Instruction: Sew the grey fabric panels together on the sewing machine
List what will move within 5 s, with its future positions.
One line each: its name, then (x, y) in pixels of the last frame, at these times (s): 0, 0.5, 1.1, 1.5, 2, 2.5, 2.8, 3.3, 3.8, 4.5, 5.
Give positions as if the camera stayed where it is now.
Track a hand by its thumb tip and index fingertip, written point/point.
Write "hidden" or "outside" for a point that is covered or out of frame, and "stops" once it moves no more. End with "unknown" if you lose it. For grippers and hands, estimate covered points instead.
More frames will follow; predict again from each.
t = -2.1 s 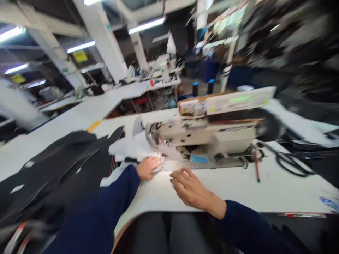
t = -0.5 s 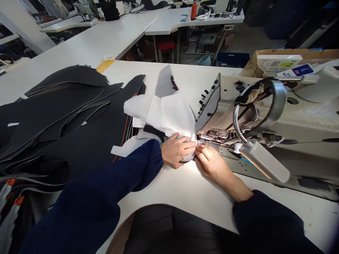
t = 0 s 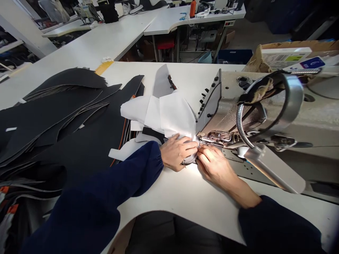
left hand: (187, 163)/(196, 150) (184, 167)/(195, 152) (185, 165)/(195, 150) (186, 166)/(195, 151) (189, 165)/(196, 151) (191, 164)/(198, 151) (192, 163)/(197, 150) (186, 163)/(197, 148) (189, 161)/(197, 146) (189, 159)/(197, 145) (190, 157)/(196, 143)
right hand: (200, 159)/(194, 155) (200, 166)/(191, 161) (197, 164)/(193, 161) (195, 163)/(193, 163) (196, 166)/(193, 166) (199, 163)/(194, 163) (198, 162)/(195, 162) (199, 161)/(194, 160) (200, 159)/(196, 160) (198, 159)/(194, 160) (197, 157)/(193, 157)

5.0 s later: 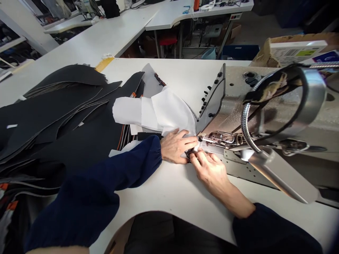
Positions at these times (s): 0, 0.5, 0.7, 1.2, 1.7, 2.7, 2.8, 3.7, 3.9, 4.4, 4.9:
grey fabric panel with white lining: (161, 112) (161, 112) (161, 111) (156, 111) (158, 125) (136, 154) (131, 160) (144, 180) (145, 180) (144, 172) (156, 167)
left hand: (190, 158)/(197, 143) (190, 156)/(196, 141) (192, 154)/(196, 139) (189, 151)/(192, 140) (175, 168)/(180, 161) unknown
right hand: (198, 159)/(194, 158) (198, 157)/(195, 158) (198, 155)/(195, 155) (196, 155)/(191, 150) (205, 167)/(199, 160) (197, 174)/(191, 166) (188, 185)/(182, 174) (159, 227)/(171, 189) (159, 225)/(169, 190) (161, 219)/(167, 191) (192, 217)/(194, 224)

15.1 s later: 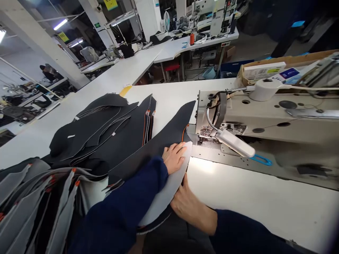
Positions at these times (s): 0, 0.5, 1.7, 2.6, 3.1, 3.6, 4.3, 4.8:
black and grey panels with orange zipper: (162, 159) (163, 156) (172, 154) (171, 156) (173, 155) (174, 152) (176, 144) (175, 141)
left hand: (183, 157)/(187, 149) (184, 155)/(188, 147) (196, 155)/(199, 146) (195, 178)/(199, 160) (192, 185)/(198, 161) (196, 174)/(197, 164) (194, 175)/(198, 155) (194, 177)/(197, 161)
right hand: (170, 199)/(166, 194) (172, 199)/(169, 193) (184, 198)/(178, 190) (184, 219)/(181, 201) (178, 218)/(181, 202) (184, 211)/(183, 198) (191, 200)/(186, 196) (190, 207)/(188, 205)

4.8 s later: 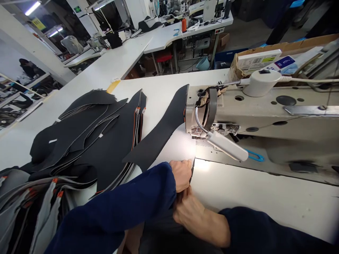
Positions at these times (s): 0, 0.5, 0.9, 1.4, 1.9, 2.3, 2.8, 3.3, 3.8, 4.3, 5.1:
black and grey panels with orange zipper: (167, 140) (169, 135) (168, 133) (168, 131) (168, 130) (167, 128) stops
left hand: (187, 178)/(189, 160) (186, 167)/(189, 153) (186, 166)/(185, 162) (185, 160)/(187, 156) (184, 160)/(188, 154) (183, 158)/(190, 149) (186, 165)/(188, 160) (188, 158)/(190, 150) (187, 156)/(188, 151) stops
right hand: (183, 209)/(181, 206) (184, 190)/(181, 186) (185, 187)/(183, 188) (181, 184)/(178, 183) (182, 181)/(178, 182) (180, 176)/(177, 174) (183, 182)/(179, 179) (185, 174)/(182, 174) (184, 173)/(181, 174) (182, 171)/(179, 169) (174, 170)/(180, 161)

